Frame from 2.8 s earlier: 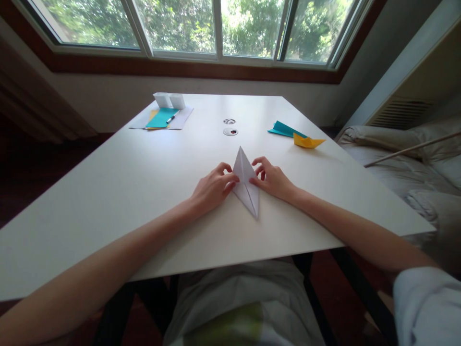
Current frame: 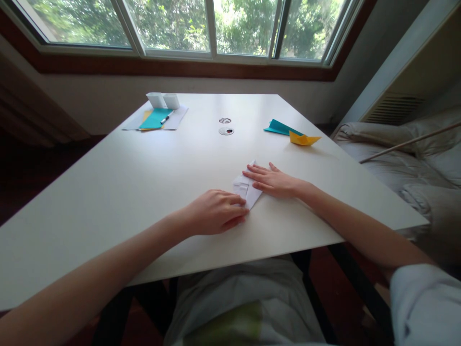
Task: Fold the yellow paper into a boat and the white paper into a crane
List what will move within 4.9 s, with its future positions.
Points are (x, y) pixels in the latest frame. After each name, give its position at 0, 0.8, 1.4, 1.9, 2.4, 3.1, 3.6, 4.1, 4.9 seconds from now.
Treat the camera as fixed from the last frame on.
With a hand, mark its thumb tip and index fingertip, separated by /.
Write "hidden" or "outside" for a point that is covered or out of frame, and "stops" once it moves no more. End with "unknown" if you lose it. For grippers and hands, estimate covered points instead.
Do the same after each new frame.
white folded origami paper: (248, 187) (237, 178) (237, 179) (236, 179) (236, 179) (236, 176) (237, 177) (237, 176) (239, 181)
right hand: (251, 185)/(242, 172) (262, 174)/(256, 173) (263, 175)/(256, 172) (262, 175)/(256, 172) (263, 174)/(256, 172) (257, 176)/(251, 173) (260, 170)/(259, 170) (264, 173)/(267, 172) (252, 188)/(243, 181)

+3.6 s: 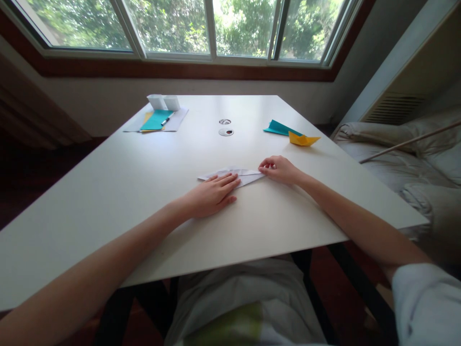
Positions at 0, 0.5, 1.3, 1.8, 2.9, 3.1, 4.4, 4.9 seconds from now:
white folded origami paper: (237, 177) (238, 176) (239, 181) (240, 185) (240, 185) (240, 186) (236, 185) (235, 185)
right hand: (260, 170)/(259, 171) (264, 174)/(267, 172) (252, 188)/(243, 181) (249, 197)/(247, 184) (246, 183)/(245, 184) (246, 183)/(244, 184) (245, 187)/(243, 184) (248, 187)/(243, 184)

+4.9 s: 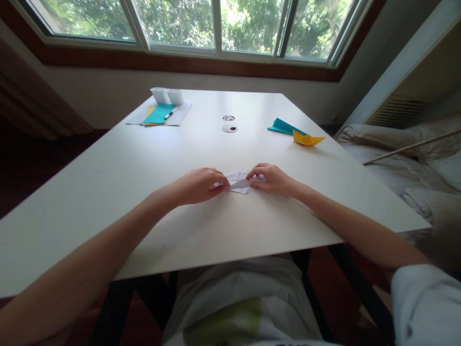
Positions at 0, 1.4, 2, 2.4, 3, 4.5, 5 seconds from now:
left hand: (224, 188)/(230, 191) (239, 183)/(234, 185) (230, 186)/(233, 188) (239, 183)/(236, 184) (236, 178)/(235, 176) (237, 179)/(240, 176) (236, 178)/(238, 179)
right hand: (251, 185)/(247, 181) (245, 182)/(249, 180) (251, 184)/(247, 184) (246, 184)/(246, 181) (245, 184)/(243, 180) (246, 179)/(242, 173) (247, 179)/(246, 177)

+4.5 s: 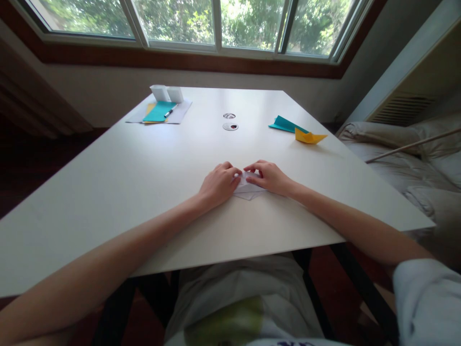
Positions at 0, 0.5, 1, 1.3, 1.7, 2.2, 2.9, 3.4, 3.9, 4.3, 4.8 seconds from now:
white folded origami paper: (246, 187) (246, 187) (246, 188) (245, 188) (247, 188) (248, 187) (246, 189) (249, 192) (243, 185) (243, 183) (247, 178)
left hand: (239, 177)/(241, 174) (238, 177)/(239, 178) (233, 179)/(237, 183) (233, 182)/(238, 186) (235, 184)/(248, 184) (222, 183)/(235, 188) (237, 189)/(232, 187) (242, 193)/(246, 192) (233, 197)/(236, 178) (227, 191)/(238, 173) (224, 184)/(231, 185)
right hand: (248, 178)/(244, 171) (249, 178)/(248, 176) (259, 179)/(252, 181) (262, 180)/(251, 185) (261, 181)/(248, 182) (268, 179)/(260, 184) (258, 190)/(260, 183) (255, 188)/(252, 189) (252, 184)/(252, 181) (254, 182)/(253, 179) (259, 191)/(247, 170)

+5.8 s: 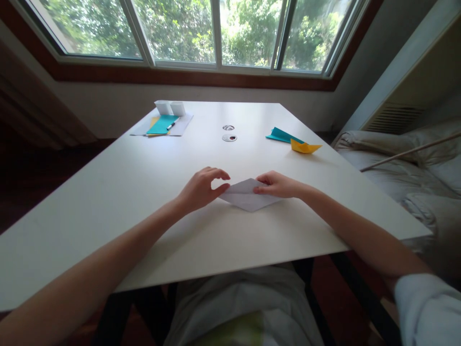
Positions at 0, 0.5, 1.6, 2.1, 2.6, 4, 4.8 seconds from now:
white folded origami paper: (249, 194) (252, 197) (242, 193) (241, 190) (242, 188) (237, 190) (237, 190)
left hand: (230, 185)/(229, 184) (237, 204)/(244, 205) (232, 202)/(235, 202) (235, 202)/(235, 201) (234, 192)/(235, 195) (221, 201)/(230, 203) (223, 202)/(227, 204)
right hand: (254, 191)/(255, 195) (255, 191)/(256, 190) (253, 202)/(247, 195) (250, 195)/(248, 195) (247, 191)/(247, 192) (244, 192)/(248, 190) (243, 192)/(246, 192)

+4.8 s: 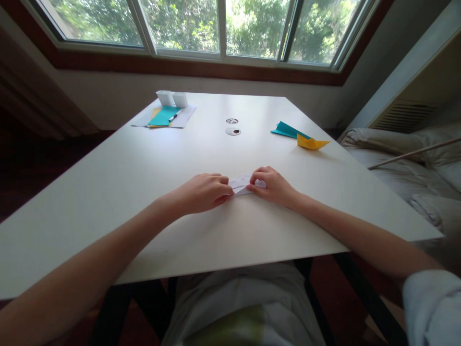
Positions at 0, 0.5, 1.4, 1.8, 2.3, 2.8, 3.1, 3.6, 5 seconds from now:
left hand: (227, 197)/(231, 199) (229, 199)/(229, 203) (232, 201)/(241, 199) (233, 201)/(240, 199) (235, 200)/(234, 201) (241, 191)/(236, 191) (241, 190)/(234, 182) (236, 184)/(236, 181) (235, 188)/(240, 189)
right hand: (248, 187)/(251, 187) (249, 187)/(251, 188) (249, 187)/(254, 187) (253, 185)/(256, 175) (257, 194)/(249, 193) (247, 189)/(249, 184) (248, 188)/(248, 176) (249, 189)/(250, 186) (261, 187)/(250, 188)

